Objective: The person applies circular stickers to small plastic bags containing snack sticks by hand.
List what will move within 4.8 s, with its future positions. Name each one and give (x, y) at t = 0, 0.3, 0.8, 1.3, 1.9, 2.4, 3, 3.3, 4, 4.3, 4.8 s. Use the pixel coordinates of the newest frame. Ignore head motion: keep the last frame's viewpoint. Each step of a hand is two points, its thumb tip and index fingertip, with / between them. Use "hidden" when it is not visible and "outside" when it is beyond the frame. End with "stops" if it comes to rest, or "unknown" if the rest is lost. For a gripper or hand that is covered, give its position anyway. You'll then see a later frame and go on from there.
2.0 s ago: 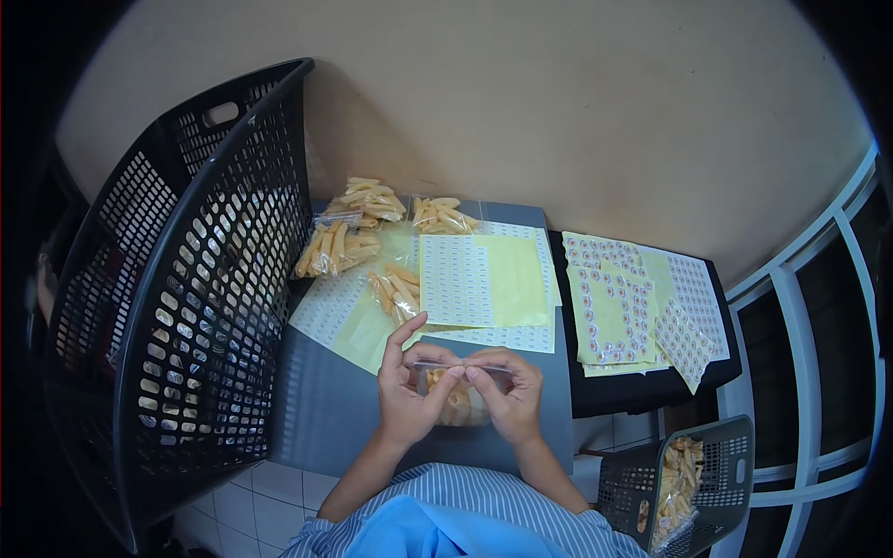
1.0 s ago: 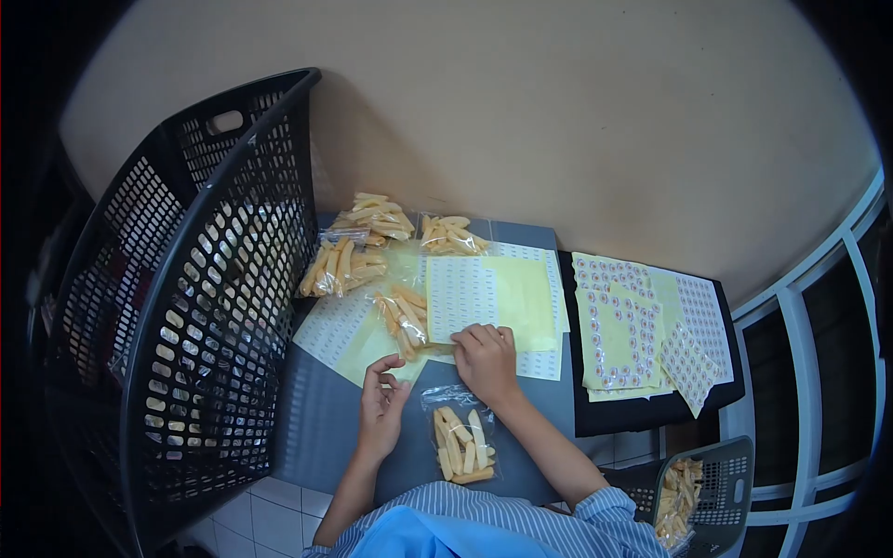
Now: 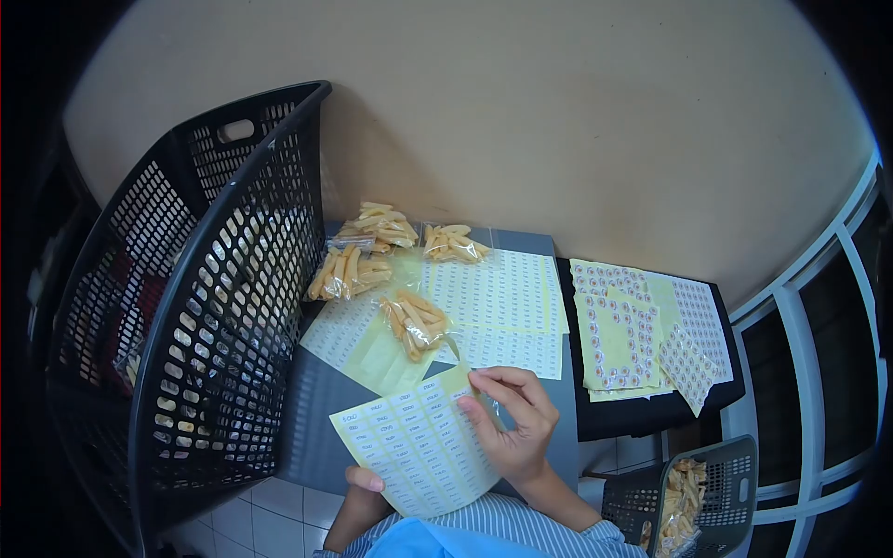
clear bag of snack sticks: hidden hidden hidden hidden (470, 437) (473, 415) (502, 420) (510, 421) (546, 420) (559, 427) (531, 429)
yellow sheet of small white labels: (423, 444) (426, 438) (417, 429) (434, 415) (510, 313) (498, 309) stops
small white label: (462, 396) (459, 395) (442, 389) hidden hidden hidden (487, 403) (493, 403) (523, 405) (540, 407) (504, 395)
left hand: (401, 444)/(435, 374) (401, 473)/(428, 414) (396, 467)/(415, 416) (359, 433)/(388, 394) (466, 456)/(421, 404) (473, 421)/(461, 393) (499, 403)/(500, 384) (503, 403)/(504, 386) (527, 412)/(538, 391) (532, 405)/(545, 396) (496, 395)/(510, 388)
right hand: (463, 400)/(473, 375) (460, 399)/(471, 386) (447, 395)/(455, 387) (507, 389)/(508, 340) (563, 307)/(610, 289) (514, 377)/(515, 370) (495, 408)/(498, 403) (503, 408)/(506, 405) (527, 409)/(537, 404) (556, 407)/(575, 401) (627, 394)/(637, 381)

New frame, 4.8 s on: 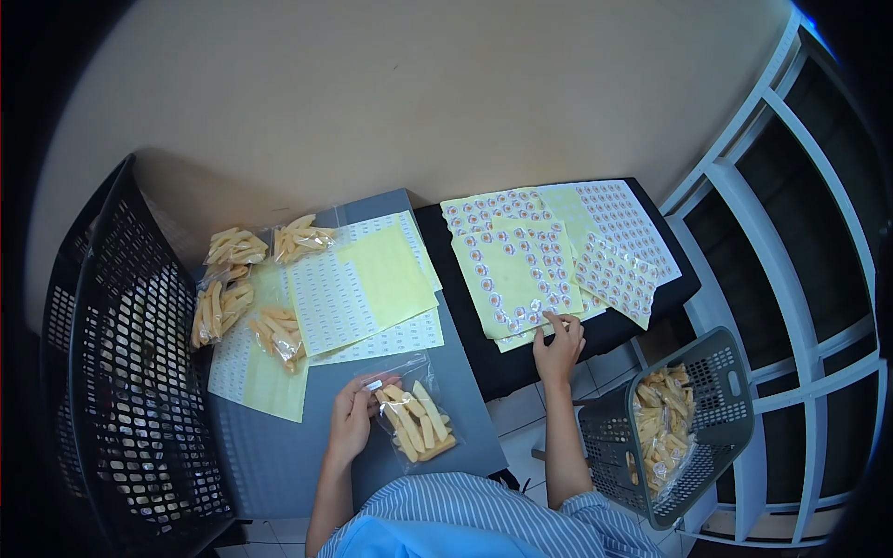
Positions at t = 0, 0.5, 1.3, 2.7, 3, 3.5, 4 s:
yellow sheet of round stickers: (519, 278) (548, 293) (421, 328) (395, 320) (450, 299) (530, 266) (505, 282)
round logo sticker: hidden hidden (568, 305) (583, 358) (542, 378) (478, 405) (424, 424)
left hand: (368, 387)/(385, 373) (416, 399)/(418, 371) (453, 411)/(472, 375) (430, 377)/(432, 348) (455, 395)/(426, 346) (422, 439)/(359, 386) (428, 444)/(398, 392)
right hand: (542, 332)/(549, 316) (593, 315)/(595, 315) (575, 364)/(578, 367) (589, 362)/(576, 342) (546, 351)/(530, 311) (560, 296)/(558, 292) (428, 436)/(430, 430)

